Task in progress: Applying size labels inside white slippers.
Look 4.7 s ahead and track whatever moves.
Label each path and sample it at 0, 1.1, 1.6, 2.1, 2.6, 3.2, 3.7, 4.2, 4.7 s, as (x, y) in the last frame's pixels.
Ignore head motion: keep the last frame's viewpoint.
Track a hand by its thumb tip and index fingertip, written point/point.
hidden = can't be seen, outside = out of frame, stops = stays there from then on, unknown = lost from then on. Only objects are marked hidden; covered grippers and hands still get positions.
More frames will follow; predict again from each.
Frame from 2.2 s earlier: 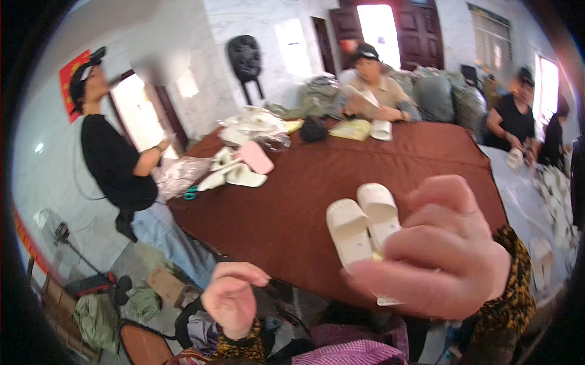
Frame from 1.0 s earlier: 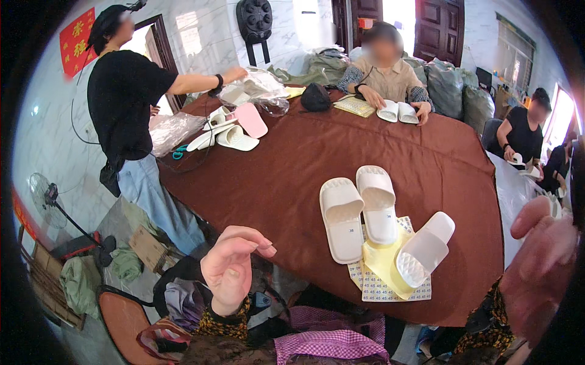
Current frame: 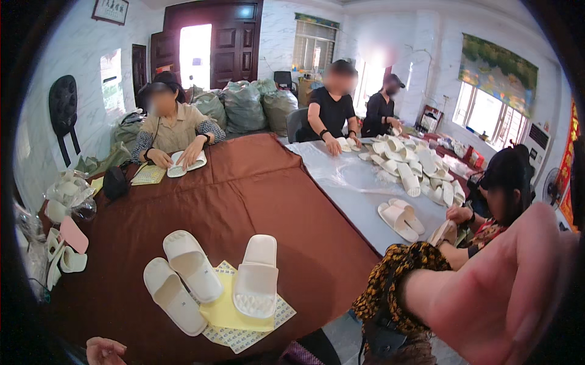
right hand: (520, 273)/(515, 235) (140, 291)/(136, 285) (253, 192)/(223, 187) (302, 185)/(290, 192) (270, 213)/(258, 221) (263, 218)/(252, 228) stops

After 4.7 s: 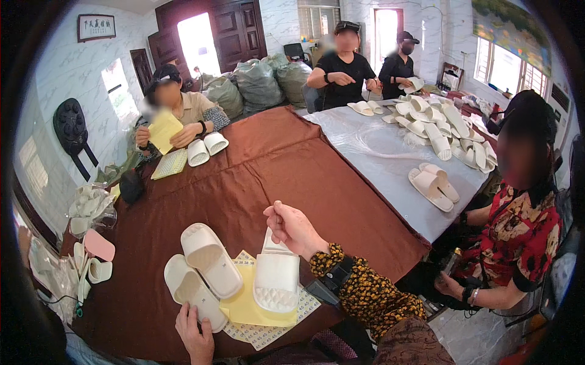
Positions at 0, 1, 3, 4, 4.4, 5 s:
right hand: (277, 202)/(267, 214) (283, 200)/(274, 212) (285, 197)/(277, 207) (284, 197)/(276, 209) (282, 199)/(274, 210) (272, 207)/(265, 219)

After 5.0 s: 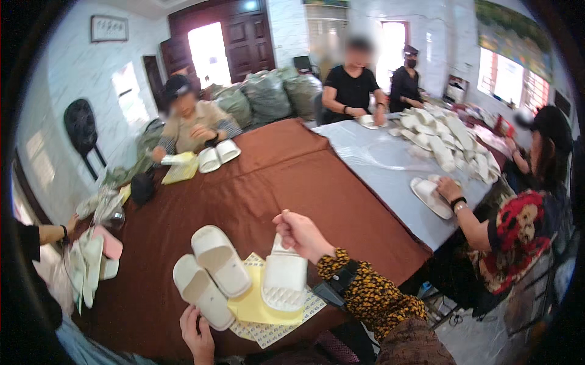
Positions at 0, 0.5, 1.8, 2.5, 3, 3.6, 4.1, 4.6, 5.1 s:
left hand: (204, 321)/(199, 311) (199, 315)/(194, 307) (198, 320)/(195, 312) (203, 317)/(198, 309) (215, 324)/(207, 312) (212, 321)/(199, 303) (116, 286)/(117, 282) (96, 279)/(99, 281) (103, 270)/(104, 268)
right hand: (284, 211)/(276, 221) (284, 210)/(276, 220) (285, 209)/(276, 221) (284, 210)/(277, 218) (286, 211)/(279, 218) (295, 206)/(288, 212) (295, 205)/(288, 213) (303, 205)/(298, 213) (305, 205)/(301, 214)

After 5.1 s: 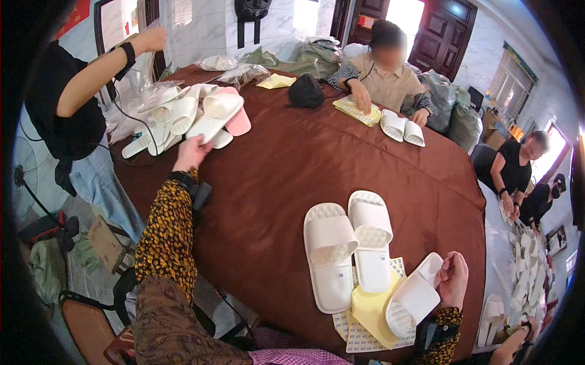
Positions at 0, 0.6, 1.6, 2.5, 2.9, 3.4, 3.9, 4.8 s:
white slipper with size 45 label: (216, 117) (264, 145) (388, 153) (419, 252) (403, 281) (403, 276) (414, 276) (393, 268)
white slipper: (220, 139) (227, 115) (322, 198) (334, 211) (346, 203) (346, 203) (345, 193) (319, 198)
pink slipper: (238, 117) (293, 138) (295, 147) (304, 151) stops
left hand: (200, 134)/(201, 132) (247, 165)/(249, 156) (308, 174)/(315, 154) (365, 272)/(370, 252) (362, 292)/(366, 276) (372, 300)/(376, 277) (315, 202)/(306, 187) (309, 201)/(295, 177)
right hand: (459, 252)/(450, 256) (455, 251)/(446, 252) (452, 249)/(443, 250) (453, 251)/(444, 250) (451, 253)/(444, 244) (398, 276)/(428, 242) (424, 274)/(440, 242) (403, 262)/(417, 226)

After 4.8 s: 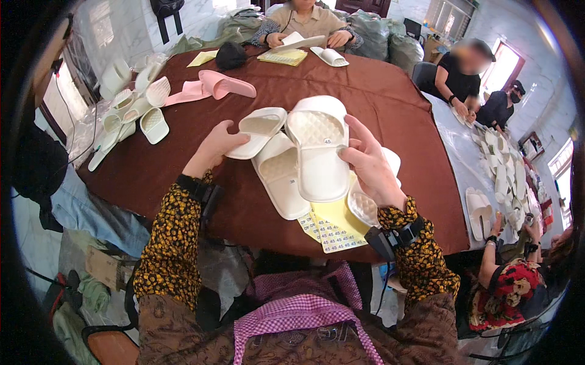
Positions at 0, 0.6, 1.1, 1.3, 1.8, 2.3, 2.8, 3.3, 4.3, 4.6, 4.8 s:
white slipper with size 38 label: (280, 178) (280, 178) (280, 178) (286, 170) (304, 149) (297, 180) (274, 188) (254, 191) (238, 167) (265, 154) (261, 157)
white slipper with size 38 label: (309, 133) (309, 133) (309, 133) (309, 133) (309, 133) (309, 133) (303, 192) (281, 182) (377, 128) (367, 162) (343, 178)
white slipper with size 45 label: (320, 148) (243, 182) stops
white slipper: (257, 131) (202, 165) stops
left hand: (247, 135)/(233, 124) (206, 189)/(189, 171) (276, 220)/(263, 191) (276, 222)/(264, 193) (273, 211)/(255, 182) (279, 205)/(274, 179) (253, 213)/(247, 189) (239, 211)/(233, 191) (235, 191)/(225, 171) (275, 195)/(270, 181) (279, 198)/(264, 171)
right hand: (339, 151)/(345, 120) (294, 162)/(286, 149) (295, 152)/(295, 139) (297, 147)/(295, 140) (317, 126)/(310, 112) (310, 162)/(301, 144) (281, 156)/(271, 142) (254, 162)/(256, 144) (393, 112)/(391, 117) (396, 155)/(394, 166) (391, 165)/(385, 168)

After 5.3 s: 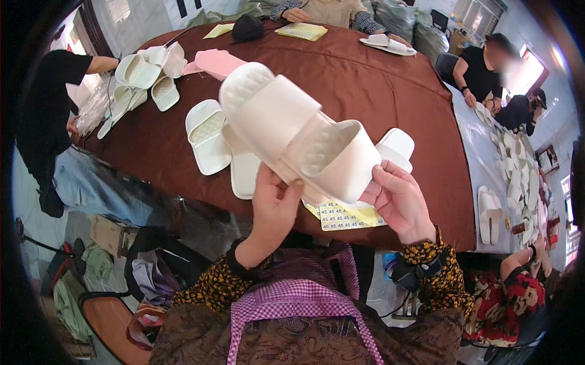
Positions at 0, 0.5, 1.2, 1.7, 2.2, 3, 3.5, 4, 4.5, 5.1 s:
white slipper with size 38 label: (274, 123) (312, 116) (444, 103) (434, 127) (429, 126) stops
white slipper with size 38 label: (334, 160) (360, 157) (457, 129) (446, 141) (438, 139) stops
white slipper with size 45 label: (242, 162) (242, 162) (242, 162) (242, 162) (242, 162) (248, 142) (271, 141) (314, 127) (325, 124) (323, 121)
white slipper: (208, 137) (208, 137) (208, 137) (208, 137) (212, 136) (214, 141) (218, 142) (252, 141) (278, 144) (278, 136)
left hand: (300, 180)/(284, 148) (336, 188)/(320, 153) (197, 157)/(184, 150) (192, 151)/(198, 148) (207, 152)/(213, 148) (216, 160)/(216, 148) (217, 163)/(215, 148) (242, 167)/(242, 148) (268, 165)/(269, 150) (317, 190)/(321, 162)
right hand: (378, 165)/(364, 159) (398, 163)/(382, 151) (474, 143)/(468, 139) (462, 147)/(455, 149) (466, 148)/(456, 143) (280, 141)/(272, 127) (287, 128)/(289, 126) (328, 111)/(331, 111) (345, 115)/(340, 111) (352, 135)/(352, 136)

